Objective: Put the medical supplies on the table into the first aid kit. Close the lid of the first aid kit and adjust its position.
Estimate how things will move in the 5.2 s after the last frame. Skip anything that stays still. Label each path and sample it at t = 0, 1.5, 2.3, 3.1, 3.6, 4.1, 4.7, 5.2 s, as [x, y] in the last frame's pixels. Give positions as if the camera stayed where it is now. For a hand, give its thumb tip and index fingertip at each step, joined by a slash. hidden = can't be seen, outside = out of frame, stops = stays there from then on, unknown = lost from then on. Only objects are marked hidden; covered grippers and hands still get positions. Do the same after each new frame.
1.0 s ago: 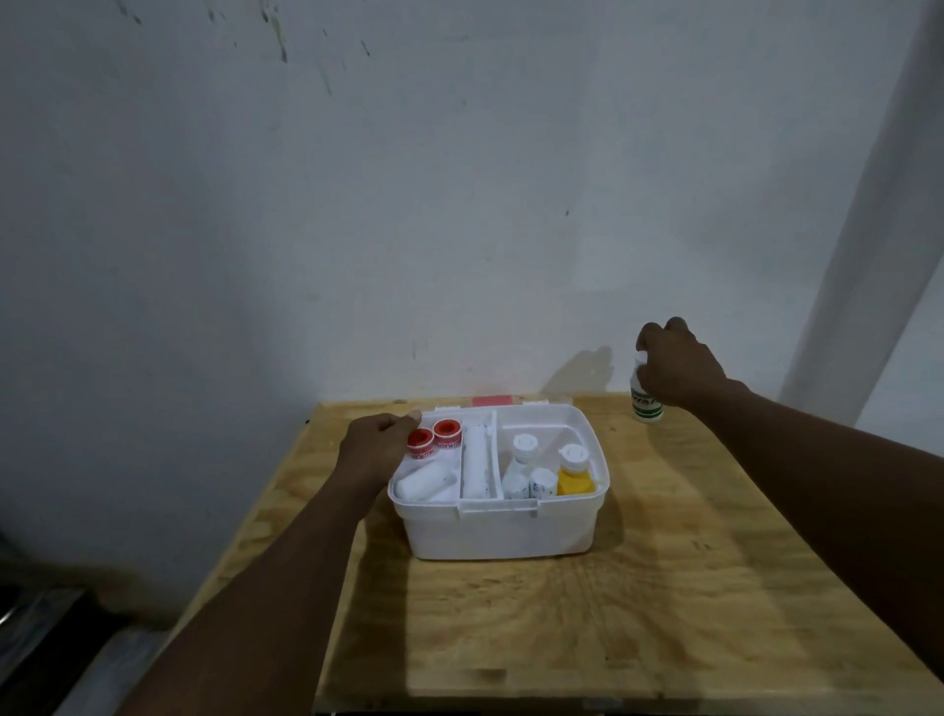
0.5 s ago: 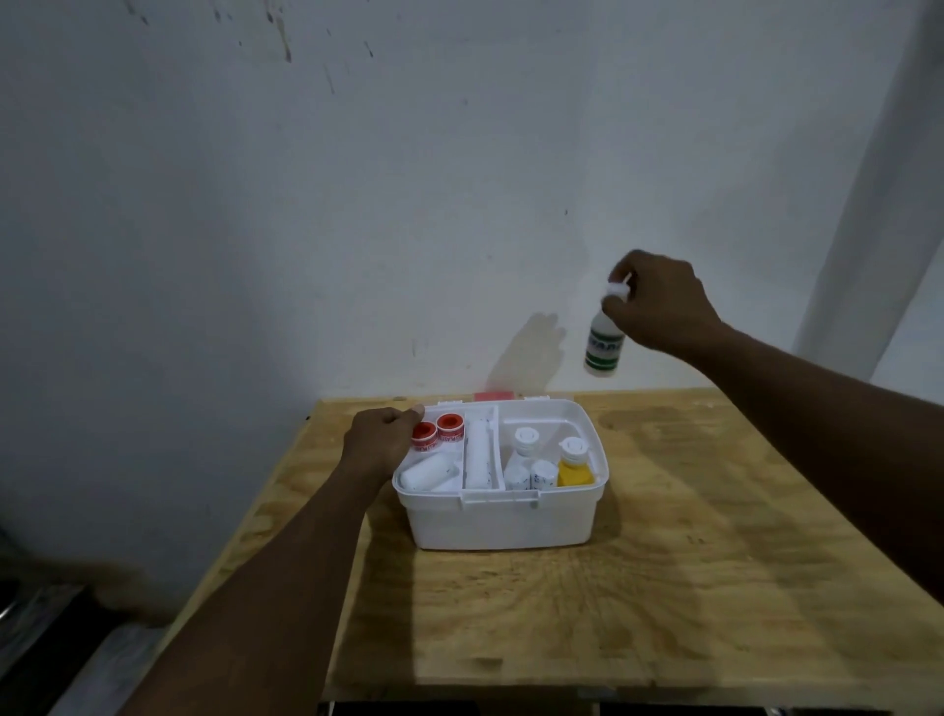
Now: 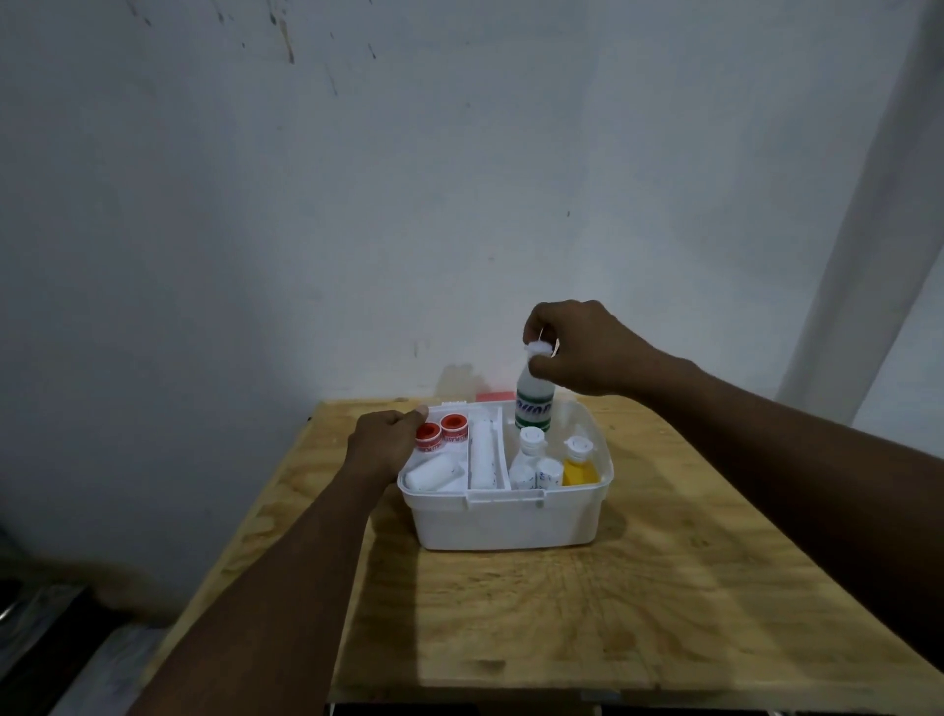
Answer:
white bottle with green label: [535, 391] [561, 431] stops
left hand: [422, 404]/[426, 430] [425, 403]/[424, 425] [404, 352]/[414, 376] [394, 374]/[403, 400] [418, 366]/[407, 369] [445, 399]/[432, 386] stops
right hand: [533, 360]/[528, 345] [564, 393]/[570, 406] [580, 366]/[575, 369] [596, 371]/[593, 387] [553, 380]/[558, 372] [530, 417]/[536, 388] [513, 505]/[524, 392] [514, 510]/[523, 397]

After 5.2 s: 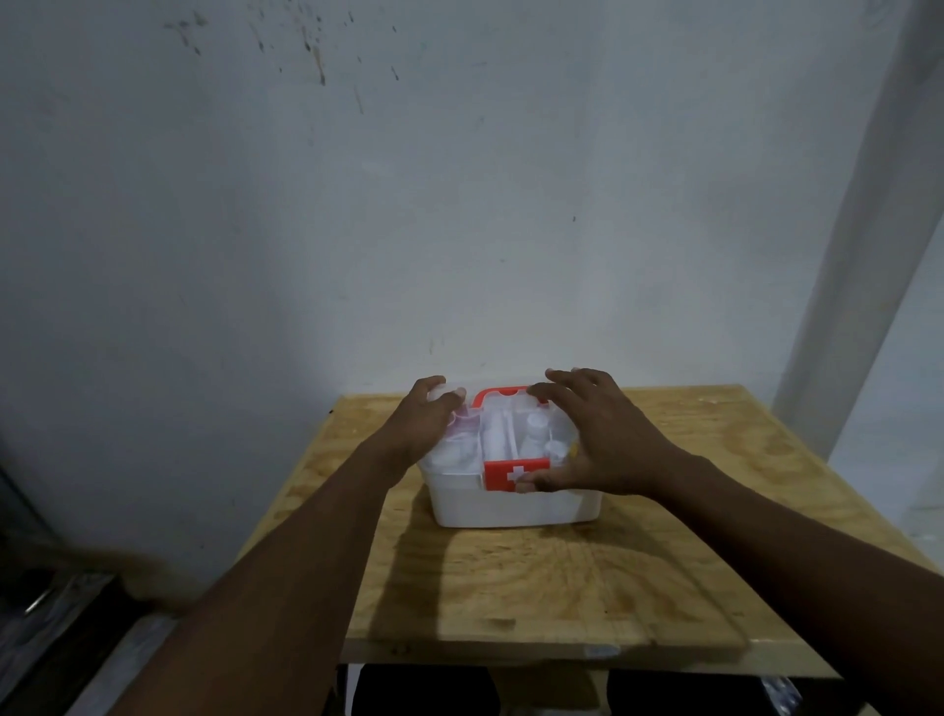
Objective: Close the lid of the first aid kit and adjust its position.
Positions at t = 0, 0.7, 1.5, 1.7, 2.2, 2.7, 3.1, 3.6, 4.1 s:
white first aid kit with clear lid and red latch: [515, 459] [516, 456] [588, 435] [588, 433] [577, 404] [565, 384] stops
left hand: [463, 385]/[447, 380] [441, 412]/[444, 414] [527, 388]/[515, 394] [528, 389]/[516, 395] [517, 371]/[514, 376] [508, 348]/[506, 365] [507, 333]/[503, 361] [535, 354]/[524, 332] [534, 354]/[523, 335]
right hand: [523, 484]/[531, 386] [603, 421]/[591, 411] [673, 392]/[653, 391] [675, 391]/[653, 391] [648, 383]/[646, 374] [620, 346]/[621, 351] [616, 339]/[633, 340] [579, 356]/[586, 341] [573, 358]/[582, 337]

